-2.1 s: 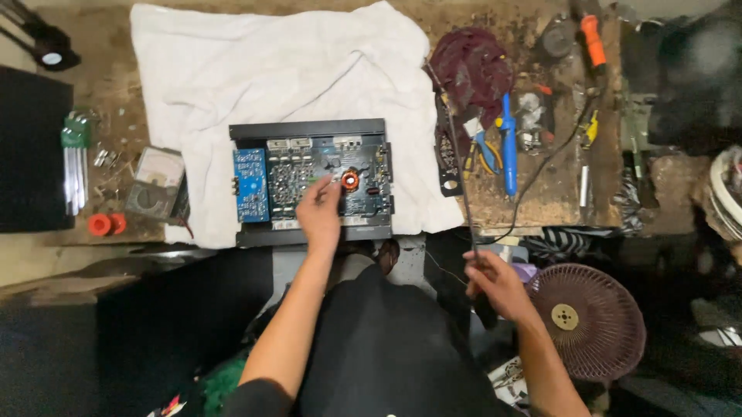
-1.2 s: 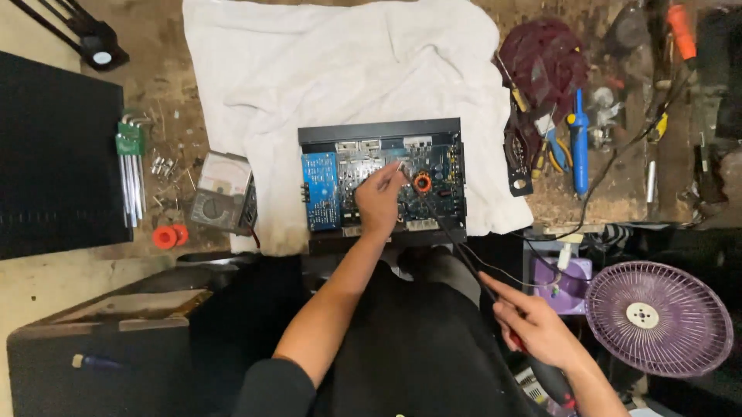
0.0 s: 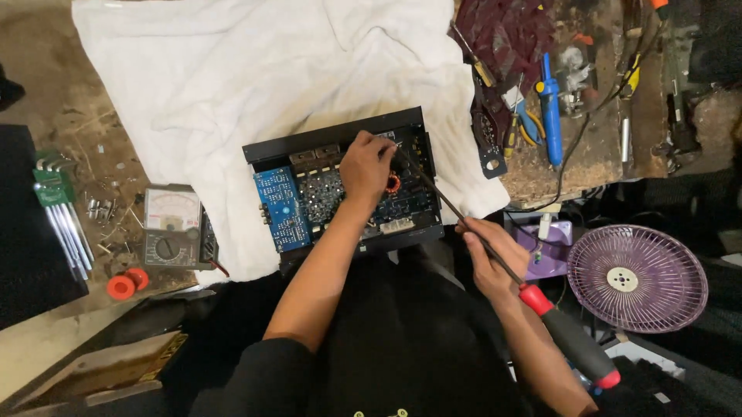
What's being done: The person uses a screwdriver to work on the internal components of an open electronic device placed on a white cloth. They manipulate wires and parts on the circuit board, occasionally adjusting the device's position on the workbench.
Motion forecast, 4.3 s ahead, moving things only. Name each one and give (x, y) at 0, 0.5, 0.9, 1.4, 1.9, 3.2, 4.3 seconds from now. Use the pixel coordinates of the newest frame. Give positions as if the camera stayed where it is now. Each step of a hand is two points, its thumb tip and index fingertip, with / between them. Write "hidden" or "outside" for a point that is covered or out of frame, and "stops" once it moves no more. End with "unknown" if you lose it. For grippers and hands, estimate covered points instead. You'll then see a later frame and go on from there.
long screwdriver with red and black handle: (508, 269) (488, 254) (484, 251) (495, 217) (497, 207) (503, 227) (513, 235)
small metal clamp piece: (395, 145) (385, 137) (384, 137) (385, 136) (385, 137) (365, 168) (367, 171)
left hand: (395, 148)/(392, 147) (388, 146)/(383, 147) (385, 146)/(383, 146) (385, 147)/(383, 143) (382, 146)/(382, 142) (364, 172)/(361, 171) (363, 178)/(360, 174)
right hand: (465, 230)/(463, 222) (453, 221)/(449, 210) (448, 219)/(445, 207) (442, 182)/(442, 177) (439, 174)/(437, 173) (454, 185)/(448, 184) (467, 194)/(459, 194)

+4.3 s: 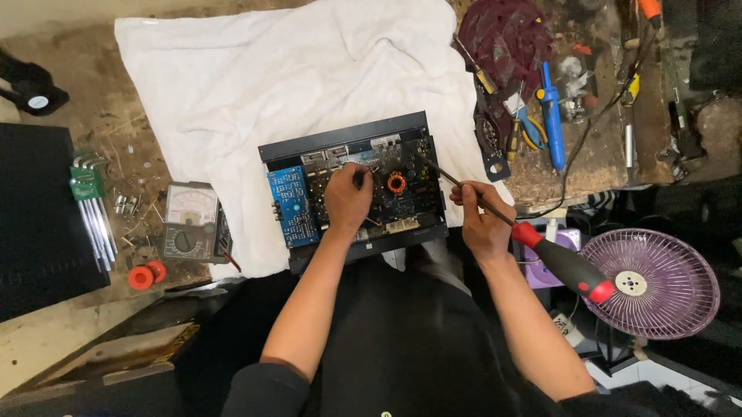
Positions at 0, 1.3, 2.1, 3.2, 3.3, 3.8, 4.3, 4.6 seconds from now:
long screwdriver with red and black handle: (512, 224) (530, 277) (522, 255) (497, 233) (496, 233) (494, 224) (499, 212) (500, 205)
small metal clamp piece: (373, 169) (387, 162) (394, 153) (392, 138) stops
left hand: (369, 175)/(367, 172) (386, 167)/(386, 161) (395, 156)/(394, 154) (394, 142)/(392, 145) stops
right hand: (467, 185)/(460, 186) (481, 232)/(470, 231) (473, 213)/(466, 207) (455, 199)/(451, 190) (454, 200)/(450, 190) (449, 191)/(443, 183) (444, 176)/(439, 173) (441, 171)/(442, 169)

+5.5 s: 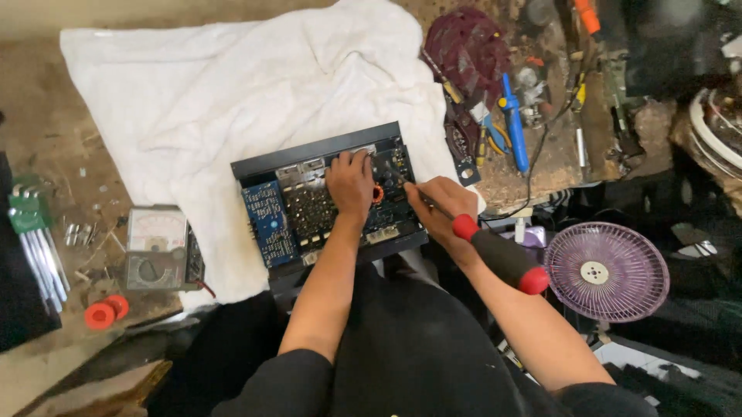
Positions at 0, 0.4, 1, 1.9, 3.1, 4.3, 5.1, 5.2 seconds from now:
long screwdriver with red and black handle: (458, 221) (437, 213) (456, 231) (467, 223) (463, 216) (459, 212) (531, 215) (521, 278)
left hand: (368, 161)/(366, 158) (388, 171)/(386, 161) (360, 167)/(357, 155) (363, 160)/(361, 158) (363, 158)/(363, 155) (348, 153)/(339, 138) (226, 214)/(230, 209) (177, 251)/(194, 258)
right hand: (404, 188)/(413, 189) (406, 191)/(416, 198) (474, 268)/(491, 242) (489, 256)/(519, 244) (495, 246)/(520, 229) (528, 247)/(471, 213) (565, 274)/(567, 239) (518, 292)/(521, 280)

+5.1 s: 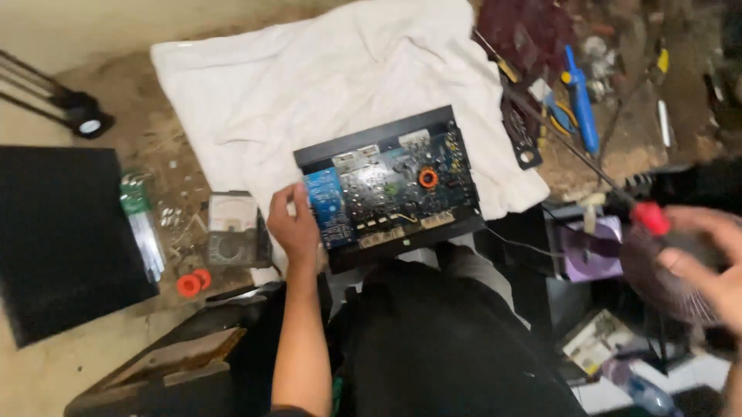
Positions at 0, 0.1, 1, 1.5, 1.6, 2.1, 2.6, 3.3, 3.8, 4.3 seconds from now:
long screwdriver with red and black handle: (620, 192) (603, 265) (611, 274) (615, 279) (612, 279) (602, 270) (461, 205) (498, 201) (434, 71) (404, 94)
open black amplifier with circuit board: (390, 189) (390, 189) (390, 189) (390, 189) (390, 189) (390, 189) (404, 180) (416, 181) (431, 176) (419, 174)
small metal clip: hidden hidden hidden (188, 199) (190, 200) (186, 193) hidden hidden hidden (392, 268)
left hand: (304, 183)/(307, 180) (262, 216)/(275, 224) (192, 210)/(186, 208) (192, 207)/(191, 206) (192, 209)/(191, 206) (182, 203)/(187, 198) (375, 106)/(373, 110) (373, 118)/(368, 126) (383, 227)/(388, 224) (393, 269)/(398, 266)
right hand: (662, 257)/(666, 219) (599, 279)/(602, 267) unknown

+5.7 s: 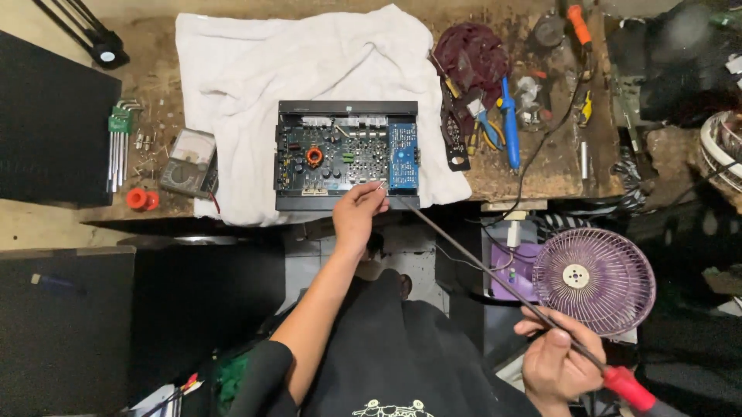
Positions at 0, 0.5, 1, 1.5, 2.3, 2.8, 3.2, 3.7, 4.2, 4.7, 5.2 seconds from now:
long screwdriver with red and black handle: (545, 319) (430, 245) (374, 194) (360, 196) (429, 121) (420, 112) stops
small metal clip: (384, 188) (328, 143) (310, 133) (313, 138) (263, 94) (257, 88) stops
small yellow-handled screwdriver: (473, 139) (473, 139) (473, 139) (473, 139) (473, 139) (473, 139) (473, 139) (473, 139) (485, 140) (345, 131) (346, 128)
left hand: (382, 190)/(380, 183) (328, 149)/(330, 145) (305, 138)/(310, 135) (312, 144)/(313, 140) (261, 97)/(258, 92) (314, 122)/(309, 90) (314, 118)/(310, 93) (312, 118)/(309, 83) (315, 126)/(310, 89) stops
right hand: (559, 327)/(559, 315) (441, 249)/(437, 242) (360, 185)/(357, 184) (341, 179)/(338, 171) (430, 128)/(424, 120) (460, 123)/(470, 120) (460, 118)/(467, 117) (318, 117)/(322, 102) (474, 139)/(486, 137) (351, 138)/(350, 129) (344, 132)/(344, 126)

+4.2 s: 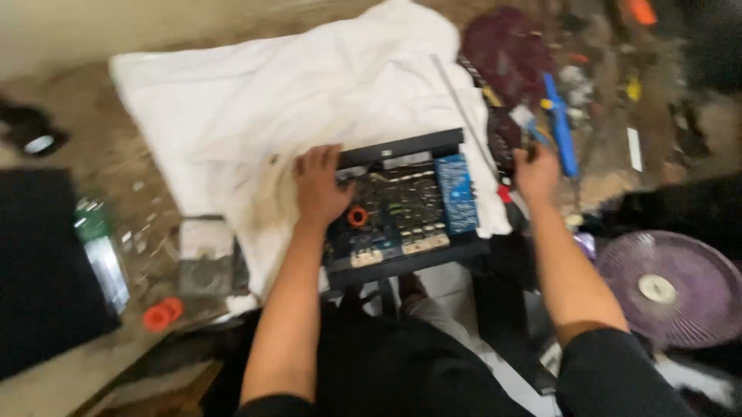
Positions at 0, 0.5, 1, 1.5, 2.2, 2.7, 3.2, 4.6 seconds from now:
small yellow-handled screwdriver: (531, 151) (400, 199) (395, 191) (394, 191) (393, 182) (393, 180) (389, 181) (387, 196)
left hand: (351, 187)/(340, 147) (357, 185)/(342, 150) (357, 184)/(342, 149) (350, 182)/(342, 148) (342, 172)/(308, 137) (345, 172)/(304, 136) (347, 173)/(303, 135) (350, 176)/(314, 148)
right hand: (518, 152)/(531, 147) (413, 208)/(408, 197) (397, 198)/(394, 188) (399, 196)/(395, 187) (402, 193)/(393, 182) (404, 192)/(394, 179) (403, 192)/(393, 174) (396, 208)/(392, 189)

